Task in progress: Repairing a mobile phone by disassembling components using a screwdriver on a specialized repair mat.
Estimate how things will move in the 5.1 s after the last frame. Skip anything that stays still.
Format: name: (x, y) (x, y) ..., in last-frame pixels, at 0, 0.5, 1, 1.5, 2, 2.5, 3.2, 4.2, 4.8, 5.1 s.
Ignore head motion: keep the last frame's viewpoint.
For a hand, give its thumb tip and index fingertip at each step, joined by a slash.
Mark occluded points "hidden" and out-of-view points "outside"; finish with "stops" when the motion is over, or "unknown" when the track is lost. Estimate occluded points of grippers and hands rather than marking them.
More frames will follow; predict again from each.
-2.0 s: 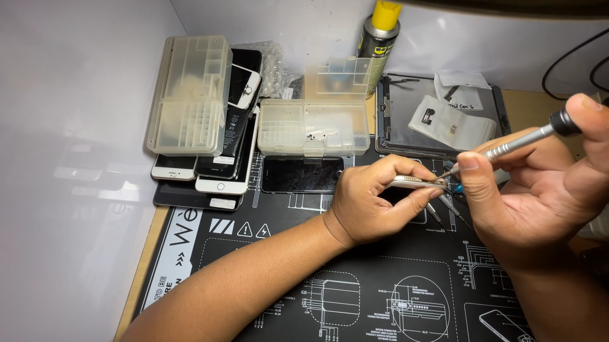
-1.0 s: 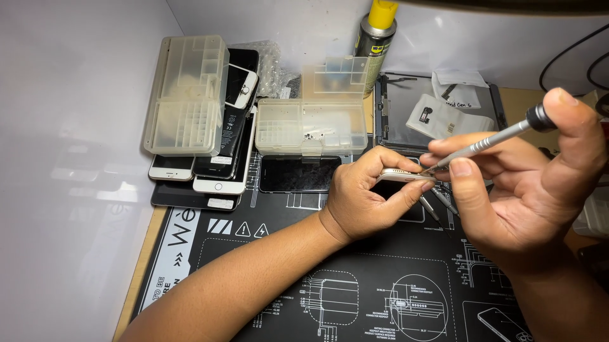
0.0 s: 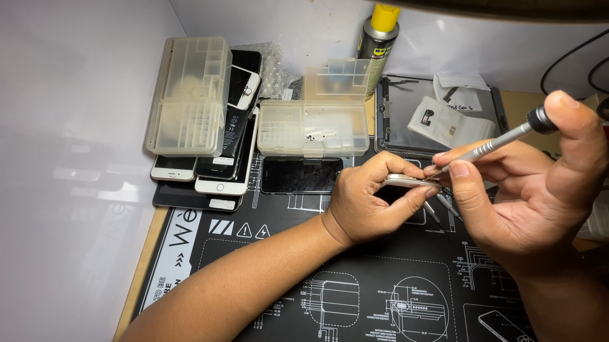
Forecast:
white smartphone: (406, 184) hidden hidden hidden (471, 275) (463, 280) (461, 273) (460, 265) (463, 260) (463, 259)
silver precision screwdriver with black cap: (491, 146) (537, 135) (420, 140) (395, 147) (426, 147) (393, 186) (364, 170) hidden (361, 162) (359, 159)
left hand: (430, 191)/(419, 172) (434, 224)/(451, 223) (452, 272)/(471, 277) (452, 270)/(469, 277) (453, 270)/(463, 265) (451, 273)/(450, 269) (453, 272)/(449, 261) (453, 265)/(450, 253) (458, 264)/(452, 248) (458, 263)/(453, 247)
right hand: (460, 163)/(552, 103) (503, 133)/(511, 125) (403, 145)/(404, 136) (386, 147)/(383, 138) (417, 151)/(406, 146) (391, 181)/(370, 140) (368, 164)/(378, 155) (374, 141)/(370, 145) (372, 149)/(371, 151) (374, 149)/(371, 152)

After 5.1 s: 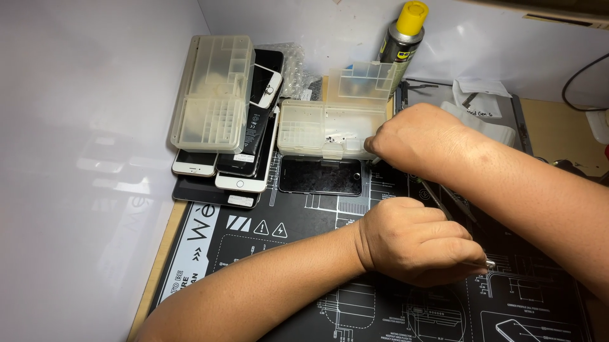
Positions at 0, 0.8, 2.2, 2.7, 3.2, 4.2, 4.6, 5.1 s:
white smartphone: (489, 264) (490, 262) (416, 180) (417, 183) (417, 181) (418, 181) (418, 177) (415, 175)
silver precision screwdriver with black cap: (377, 161) (402, 157) (476, 154) (480, 158) (481, 160) (478, 150) (488, 115) (489, 95)
left hand: (484, 267)/(478, 251) (483, 264)/(481, 249) (444, 184)/(409, 181) (445, 186)/(413, 179) (443, 183)/(411, 182) (448, 184)/(426, 165) (439, 182)/(419, 163) (438, 176)/(417, 161)
right hand: (393, 151)/(389, 154) (392, 162)/(399, 162) (437, 165)/(422, 164) (438, 172)/(426, 172) (440, 173)/(426, 169) (443, 168)/(440, 172) (489, 107)/(471, 91) (459, 115)/(566, 31)

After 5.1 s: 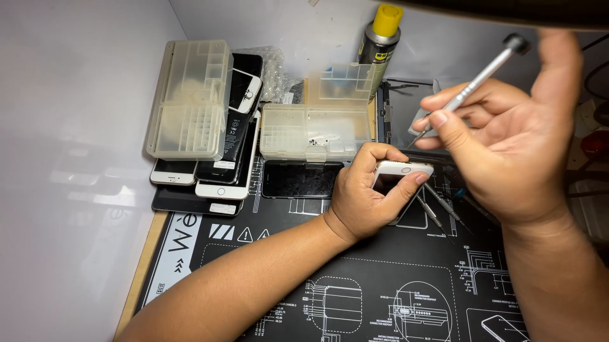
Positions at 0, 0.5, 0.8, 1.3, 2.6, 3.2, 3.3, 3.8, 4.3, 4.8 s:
white smartphone: (397, 176) (398, 176) (398, 176) (397, 175) (400, 178) (405, 181) (406, 182) (410, 184) (407, 180) (409, 185)
silver precision screwdriver with black cap: (463, 94) (456, 105) (455, 105) (452, 108) (450, 110) (451, 111) (451, 114) stops
left hand: (419, 176)/(398, 162) (420, 177)/(399, 161) (420, 177)/(398, 161) (418, 178)/(396, 160) (422, 182)/(398, 165) (426, 187)/(400, 169) (425, 187)/(401, 170) (429, 190)/(406, 173) (427, 187)/(404, 169) (430, 191)/(407, 174)
right hand: (436, 115)/(533, 30) (427, 127)/(493, 38) (426, 130)/(489, 43) (422, 134)/(484, 48) (421, 139)/(481, 48) (438, 129)/(478, 45) (427, 133)/(479, 47) (424, 135)/(474, 47) (444, 128)/(479, 50) (434, 130)/(480, 49)

